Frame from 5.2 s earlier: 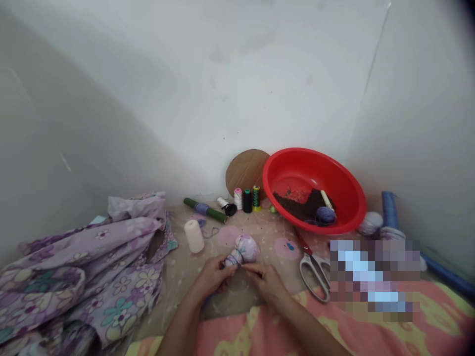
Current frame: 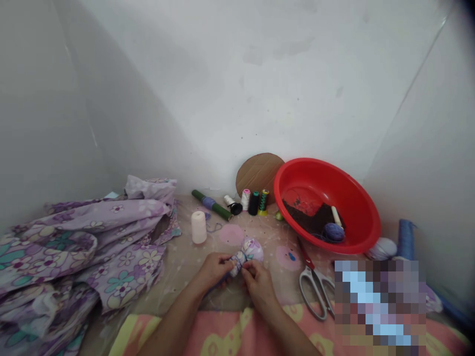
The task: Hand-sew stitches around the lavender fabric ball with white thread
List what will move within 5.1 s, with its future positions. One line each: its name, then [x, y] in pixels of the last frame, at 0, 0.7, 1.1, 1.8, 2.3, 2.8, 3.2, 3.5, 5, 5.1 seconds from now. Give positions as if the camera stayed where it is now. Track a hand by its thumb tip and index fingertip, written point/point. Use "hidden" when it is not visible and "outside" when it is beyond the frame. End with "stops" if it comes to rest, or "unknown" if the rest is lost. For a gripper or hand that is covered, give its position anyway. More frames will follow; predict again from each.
needle with white thread: [243, 265] [249, 258] [255, 250] [269, 233] [274, 232] [244, 257] [290, 235] [269, 238] [243, 251] [244, 252]
right hand: [243, 270]/[242, 271] [254, 268]/[249, 260] [245, 261]/[241, 263] [276, 227]/[274, 230] [280, 237]/[278, 234] [247, 259]/[243, 262] [298, 235]/[295, 232] [272, 240]/[270, 242] [248, 258]/[243, 253] [249, 257]/[244, 257]

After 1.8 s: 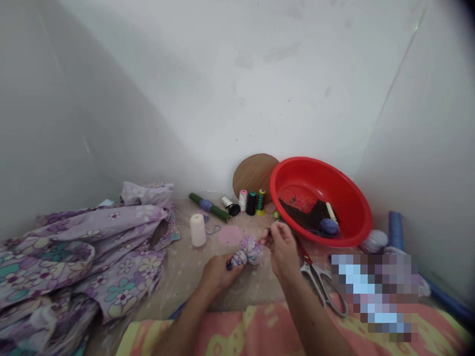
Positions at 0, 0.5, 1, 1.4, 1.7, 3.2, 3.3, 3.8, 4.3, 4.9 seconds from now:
needle with white thread: [267, 231] [272, 231] [244, 257] [287, 232] [268, 236] [243, 251] [244, 252] [258, 239] [264, 238] [266, 237]
left hand: [240, 266]/[239, 262] [240, 265]/[238, 262] [238, 262]/[237, 263] [238, 262]/[236, 264] [237, 262]/[236, 264] [237, 262]/[237, 265] [237, 262]/[237, 265] [237, 259]/[235, 269] stops
right hand: [274, 226]/[272, 228] [278, 235]/[276, 232] [247, 258]/[244, 262] [295, 232]/[292, 230] [271, 239]/[269, 240] [248, 257]/[243, 253] [249, 256]/[244, 257] [262, 242]/[260, 246] [268, 240]/[265, 244] [270, 239]/[267, 243]

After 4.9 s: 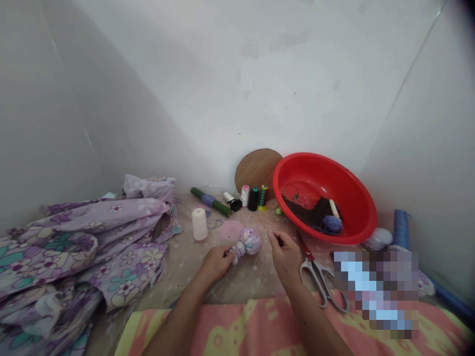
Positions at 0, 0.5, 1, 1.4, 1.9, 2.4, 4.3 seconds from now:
needle with white thread: [268, 232] [269, 232] [270, 233] [275, 228] [246, 245] [243, 252] [242, 255]
right hand: [272, 235]/[269, 238] [273, 234]/[270, 237] [273, 235]/[270, 237] [279, 233]/[277, 229] [250, 249]/[244, 249] [247, 256]/[241, 253] [246, 259]/[242, 260]

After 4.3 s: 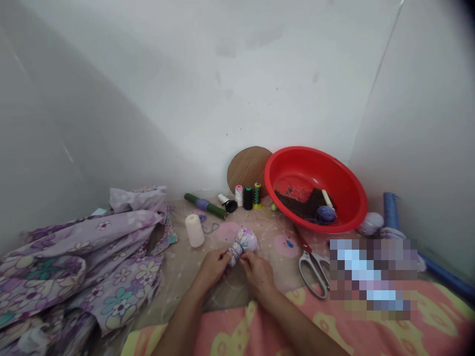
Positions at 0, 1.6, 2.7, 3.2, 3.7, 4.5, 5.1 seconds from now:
needle with white thread: [240, 257] [247, 250] hidden [255, 232] [286, 222] [279, 227] [245, 256]
left hand: [233, 252]/[236, 260] [237, 258]/[238, 252] [239, 263]/[238, 257] [245, 262]/[238, 258] stops
right hand: [245, 260]/[240, 262] [251, 257]/[246, 253] [243, 255]/[240, 255] [259, 229]/[256, 233] [291, 223]/[287, 223] [282, 229]/[280, 227] [250, 256]/[245, 256]

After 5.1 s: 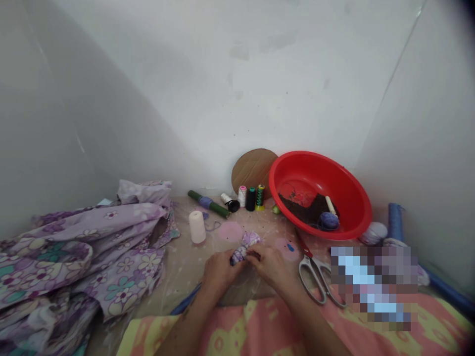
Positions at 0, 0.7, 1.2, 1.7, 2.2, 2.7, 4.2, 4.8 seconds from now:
needle with white thread: [246, 255] [268, 235] [273, 233] [247, 250] [268, 234] hidden [241, 255] [241, 255]
left hand: [245, 260]/[238, 258] [244, 260]/[238, 258] [244, 261]/[238, 257] [244, 259]/[238, 258] [245, 261]/[239, 257] [239, 258]/[238, 253] [236, 252]/[238, 259] [236, 251]/[238, 259]
right hand: [251, 256]/[246, 255] [271, 236]/[270, 239] [275, 235]/[273, 235] [251, 253]/[248, 255] [272, 236]/[271, 238] unknown

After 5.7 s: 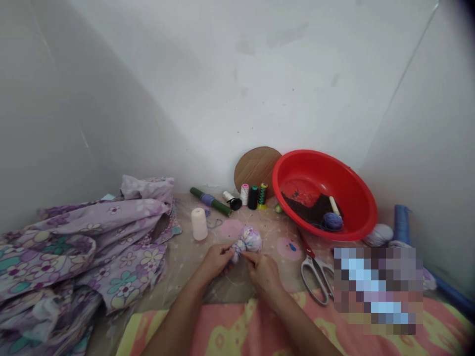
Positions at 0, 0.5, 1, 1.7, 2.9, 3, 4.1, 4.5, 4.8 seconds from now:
needle with white thread: [242, 253] [242, 253] [243, 255] [251, 248] hidden hidden [251, 250] [251, 262] [250, 263]
left hand: [237, 249]/[239, 257] [237, 250]/[238, 259] [239, 254]/[241, 257] [242, 263]/[245, 257] [240, 261]/[236, 260] [241, 262]/[236, 260] [245, 260]/[236, 258] [240, 265]/[238, 257] [238, 263]/[239, 258]
right hand: [249, 260]/[240, 254] [246, 259]/[242, 257] [246, 258]/[242, 257] [254, 252]/[251, 246] [243, 250]/[240, 248] [244, 244]/[240, 245] [256, 253]/[251, 253] [260, 265]/[249, 263] [259, 263]/[247, 257]

